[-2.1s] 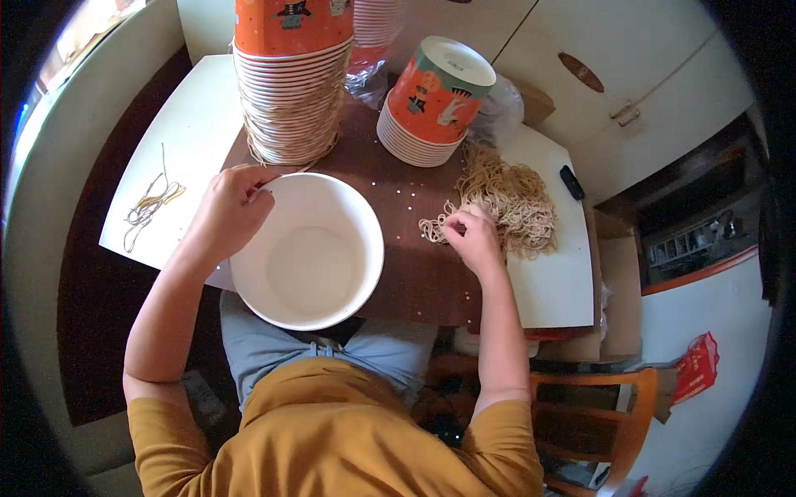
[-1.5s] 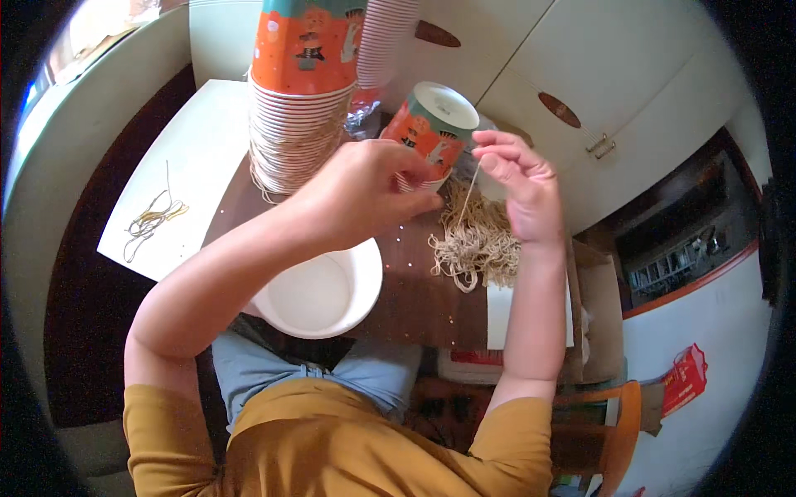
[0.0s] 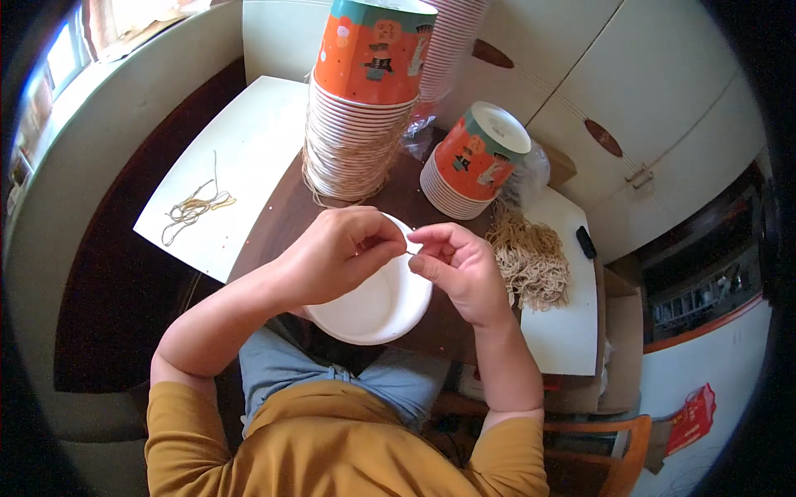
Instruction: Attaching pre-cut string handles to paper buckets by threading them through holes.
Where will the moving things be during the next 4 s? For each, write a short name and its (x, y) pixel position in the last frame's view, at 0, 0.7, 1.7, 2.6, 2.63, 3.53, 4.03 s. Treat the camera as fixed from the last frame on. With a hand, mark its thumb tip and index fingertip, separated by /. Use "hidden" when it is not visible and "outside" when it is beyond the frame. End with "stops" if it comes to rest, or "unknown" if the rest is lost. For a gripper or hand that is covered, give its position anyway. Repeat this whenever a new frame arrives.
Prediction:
orange paper bucket with white inside: (369, 292) (373, 268) (393, 290) (393, 291) (394, 291) (366, 277) (366, 275)
beige string handle: (412, 251) (386, 172) (443, 250) (440, 249) (440, 249) (377, 239) (368, 241)
left hand: (395, 252)/(391, 247) (319, 239)/(328, 212) (343, 249)/(349, 237) (341, 249)/(351, 240) (341, 248)/(350, 240) (284, 205)/(290, 207) (281, 207)/(289, 211)
right hand: (411, 255)/(411, 235) (411, 173)/(409, 168) (367, 249)/(370, 254) (359, 247)/(359, 248) (359, 247)/(358, 248) (459, 246)/(460, 248) (516, 260)/(522, 239)

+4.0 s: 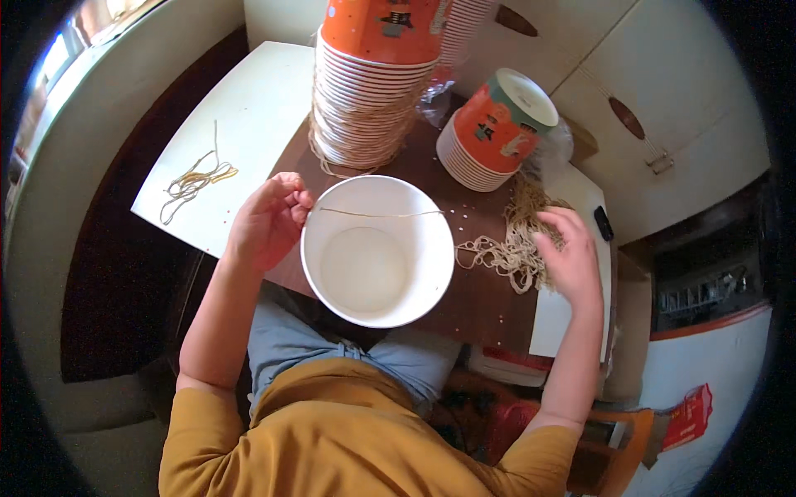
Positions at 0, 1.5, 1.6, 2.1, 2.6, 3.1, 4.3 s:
orange paper bucket with white inside: (377, 252) (412, 222) (411, 223) (411, 226) (410, 241) (406, 244) (363, 215)
beige string handle: (379, 215) (402, 292) (398, 293) (389, 293) (393, 314) (394, 327) (365, 291)
left hand: (283, 180)/(292, 183) (380, 302)/(398, 279) (380, 305)/(398, 282) (372, 315)/(388, 303) (370, 316)/(374, 312) (374, 330)/(377, 329) (345, 300)/(350, 287)
right hand: (536, 239)/(543, 217) (362, 331)/(361, 317) (357, 335)/(354, 322) (406, 299)/(398, 278) (401, 324)/(407, 322) (414, 341)/(421, 336) (377, 294)/(364, 282)

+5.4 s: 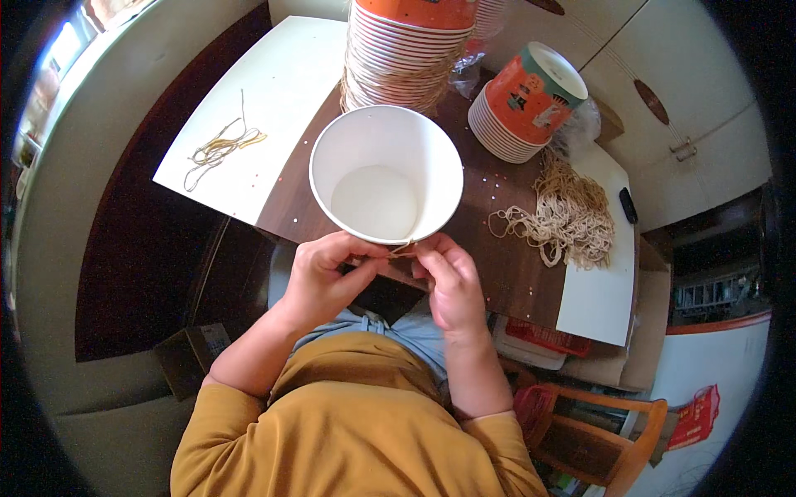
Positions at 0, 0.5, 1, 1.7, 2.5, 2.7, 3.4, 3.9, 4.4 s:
orange paper bucket with white inside: (386, 175) (396, 176) (394, 174) (397, 170) (397, 169) (397, 169) (398, 171) (399, 172) (404, 175)
left hand: (379, 261)/(379, 253) (376, 258)/(375, 257) (384, 260)/(382, 247) (382, 242)/(396, 253) (396, 249)/(403, 250) (403, 254)/(405, 251) (395, 252)/(402, 253) (383, 262)/(384, 270) (380, 263)/(379, 265)
right hand: (421, 244)/(409, 241) (429, 239)/(446, 236) (407, 252)/(395, 247) (411, 251)/(401, 253) (414, 252)/(404, 255) (412, 254)/(403, 258) (420, 252)/(414, 254) (435, 242)/(427, 244) (442, 237)/(440, 240)

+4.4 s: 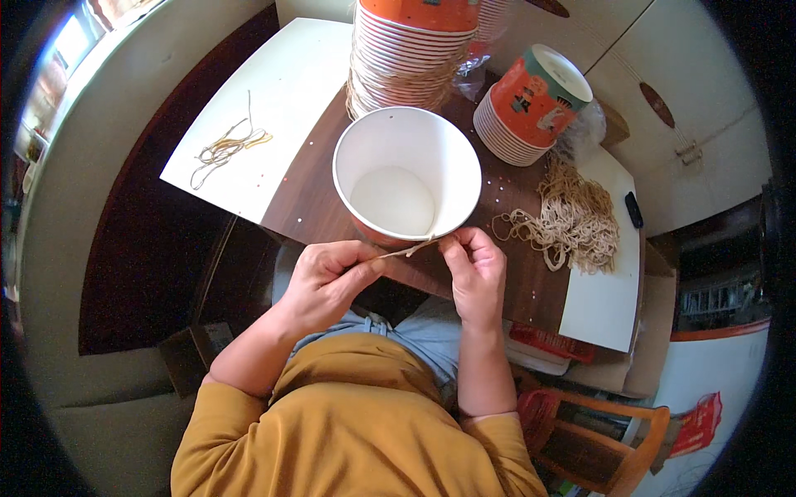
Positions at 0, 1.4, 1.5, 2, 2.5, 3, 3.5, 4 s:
orange paper bucket with white inside: (405, 176) (410, 178) (408, 183) (417, 173) (460, 175) (456, 175) (441, 180) (451, 178)
beige string handle: (405, 252) (409, 270) (409, 279) (423, 289) (439, 253) (475, 179) (471, 204) (435, 134)
left hand: (380, 264)/(380, 265) (397, 290)/(398, 292) (399, 304)/(398, 309) (401, 354)/(403, 358) (374, 290)/(369, 288) (399, 189)/(388, 215) (425, 151)/(415, 170) (405, 120)/(417, 126)
right hand: (444, 238)/(441, 242) (404, 272)/(411, 263) (406, 273)/(412, 265) (434, 244)/(435, 237) (511, 288)/(534, 187) (565, 177)/(553, 188) (429, 148)/(422, 146) (439, 138)/(441, 143)

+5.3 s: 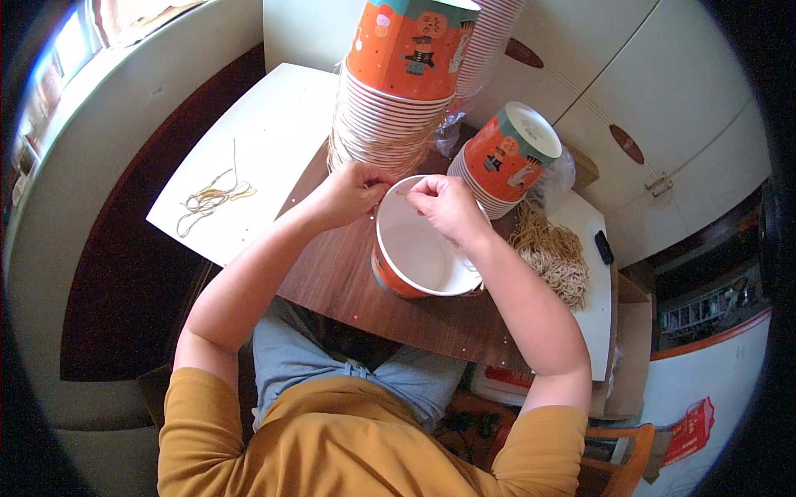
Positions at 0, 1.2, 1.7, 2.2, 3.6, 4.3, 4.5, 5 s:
orange paper bucket with white inside: (425, 240) (448, 241) (441, 250) (431, 255) (424, 252) (426, 259) (423, 247) (424, 266)
beige string handle: (405, 194) (419, 266) (417, 295) (422, 300) (398, 296) (411, 305) (462, 237) (390, 305)
left hand: (388, 187)/(396, 190) (394, 264)/(387, 261) (385, 275)/(384, 285) (369, 296)/(370, 273) (373, 314)/(370, 309) (389, 295)/(402, 291) (397, 313)/(407, 305) (370, 316)/(375, 310)
right hand: (411, 197)/(411, 202) (407, 277)/(408, 257) (423, 308)/(432, 290) (408, 322)/(412, 294) (408, 311)/(418, 296) (428, 325)/(433, 309) (413, 312)/(417, 301) (419, 313)/(413, 306)

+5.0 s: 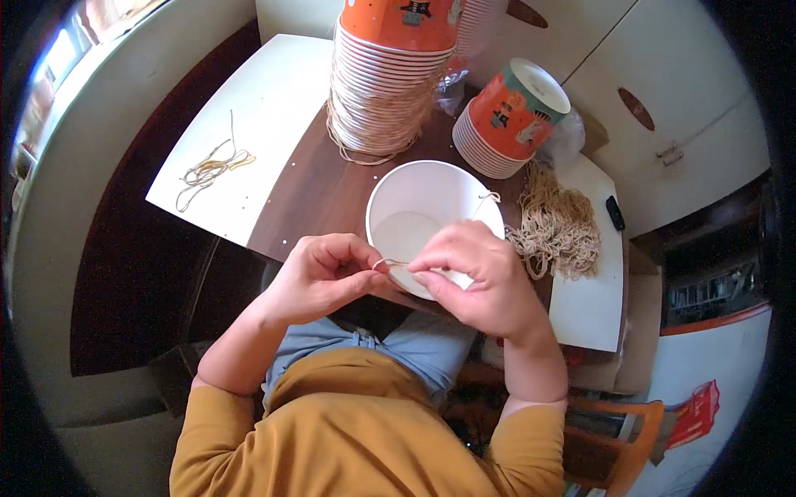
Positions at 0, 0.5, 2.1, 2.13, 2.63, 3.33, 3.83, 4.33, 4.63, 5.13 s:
orange paper bucket with white inside: (433, 221) (433, 222) (355, 187) (354, 187) (346, 192) (336, 189) (338, 185) (348, 180) (360, 192) (343, 197)
beige string handle: (398, 263) (398, 255) (352, 232) (366, 202) (343, 228) (331, 208) (321, 202) (346, 190) stops
left hand: (377, 276)/(382, 270) (377, 280)/(379, 270) (350, 272)/(345, 267) (349, 272)/(345, 266) (352, 277)/(354, 264) (337, 274)/(335, 265) (337, 266)/(334, 263) (349, 263)/(345, 261) (327, 265)/(323, 273) (317, 259)/(310, 264)
right hand: (429, 271)/(422, 262) (405, 281)/(412, 274) (375, 263)/(355, 251) (375, 263)/(354, 251) (371, 265)/(358, 257) (370, 252)/(357, 249) (365, 250)/(368, 244) (348, 263)/(359, 244) (354, 262)/(361, 259) (380, 230)/(396, 175)

